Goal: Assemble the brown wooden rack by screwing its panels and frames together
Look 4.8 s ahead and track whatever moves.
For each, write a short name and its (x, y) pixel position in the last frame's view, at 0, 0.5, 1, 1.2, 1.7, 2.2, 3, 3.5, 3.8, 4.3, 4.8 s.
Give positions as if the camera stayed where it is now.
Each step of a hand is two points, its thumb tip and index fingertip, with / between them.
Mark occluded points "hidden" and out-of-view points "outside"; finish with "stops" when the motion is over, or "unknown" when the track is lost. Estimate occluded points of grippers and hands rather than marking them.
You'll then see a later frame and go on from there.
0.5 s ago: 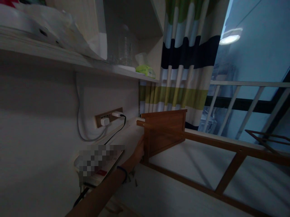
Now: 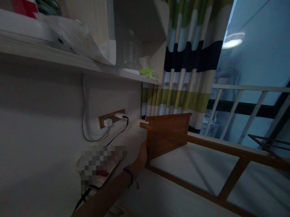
brown wooden ladder-like side frame: (232, 179) (231, 181) (243, 167) (243, 166) (239, 168) (239, 168) (183, 189) (183, 191) (181, 190) (183, 190) (189, 191)
brown wooden shelf panel: (168, 134) (168, 134) (166, 138) (165, 140) (165, 139) (163, 138) (160, 135) (157, 132) stops
left hand: (148, 138)/(155, 139) (148, 139)/(154, 138) (149, 140)/(154, 140) (149, 141)/(157, 143) (155, 146)/(155, 137) (155, 145)/(156, 142) (154, 147)/(155, 142) (155, 149)/(154, 140) (154, 150)/(154, 139) (154, 151)/(153, 140) (154, 148)/(153, 140)

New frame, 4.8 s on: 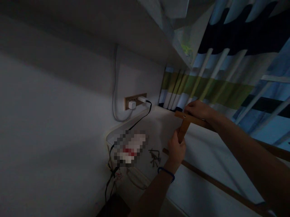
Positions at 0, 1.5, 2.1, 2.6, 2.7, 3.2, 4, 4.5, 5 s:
brown wooden ladder-like side frame: (227, 190) (233, 192) (226, 189) (228, 189) (229, 190) (232, 190) (236, 194) (238, 194) (236, 193)
small dark metal screw: hidden hidden (184, 122) (185, 117) (186, 117) (185, 115) (185, 115) hidden hidden
left hand: (182, 138)/(181, 129) (164, 175)/(164, 175) (180, 126)/(183, 124) (183, 120)/(186, 119) (183, 120)/(185, 118) (184, 118)/(185, 117) (186, 116)/(183, 111) (185, 115)/(184, 114) (186, 117)/(182, 113)

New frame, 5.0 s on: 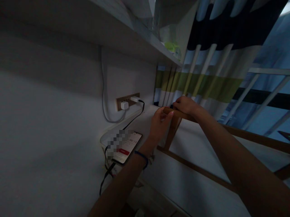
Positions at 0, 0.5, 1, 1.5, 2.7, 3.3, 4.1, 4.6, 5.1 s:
brown wooden ladder-like side frame: (220, 181) (217, 180) (220, 182) (219, 181) (215, 180) (214, 179) (214, 179) (207, 178) (200, 175)
brown wooden shelf panel: (179, 122) (180, 124) (179, 124) (180, 124) (178, 124) (179, 124) (179, 125) (177, 124) (172, 125)
small dark metal screw: hidden hidden hidden hidden (144, 164) (144, 173) hidden hidden (163, 157)
left hand: (173, 113)/(170, 110) (147, 160)/(152, 155) (144, 163)/(148, 157) (141, 161)/(149, 156) (137, 163)/(143, 162) (137, 167)/(141, 166) (148, 178)/(150, 179) (153, 172)/(153, 173) (162, 161)/(162, 161)

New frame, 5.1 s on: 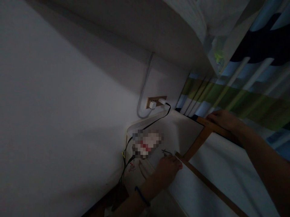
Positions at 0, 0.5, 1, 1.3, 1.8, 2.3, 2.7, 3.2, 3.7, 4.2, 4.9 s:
brown wooden ladder-like side frame: (227, 200) (230, 204) (230, 203) (231, 204) (231, 205) (224, 197) (219, 190) (226, 196) (233, 202) (238, 206) (234, 202)
brown wooden shelf panel: (199, 136) (197, 137) (197, 137) (198, 137) (197, 137) (196, 135) (195, 131) (196, 132) stops
left hand: (181, 167)/(180, 168) (180, 163)/(180, 164) (180, 161)/(181, 162) (180, 162)/(181, 163) (180, 162)/(181, 160) (181, 166)/(183, 153) (181, 168)/(182, 152) (182, 167)/(184, 155) (183, 167)/(185, 158) (184, 166)/(185, 159) (182, 166)/(183, 156)

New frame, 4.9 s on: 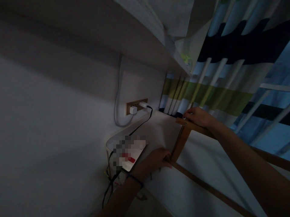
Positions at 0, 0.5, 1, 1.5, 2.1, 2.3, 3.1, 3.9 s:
brown wooden ladder-like side frame: (220, 195) (217, 193) (222, 196) (223, 197) (227, 200) (228, 200) (242, 207) outside
brown wooden shelf panel: (180, 133) (181, 133) (182, 132) (183, 130) (185, 130) (184, 130) (186, 130) (192, 120)
left hand: (171, 169)/(171, 159) (172, 166)/(171, 160) (173, 165)/(173, 164) (172, 166)/(174, 163) (173, 165)/(172, 165) (173, 165)/(173, 166) (171, 162)/(176, 164) (168, 163)/(173, 163)
right hand: (185, 116)/(184, 120) (185, 116)/(185, 121) (186, 116)/(186, 122) (182, 112)/(183, 121) (184, 126)/(181, 122) (184, 125)/(182, 122) (185, 125)/(183, 125) (186, 123)/(183, 125)

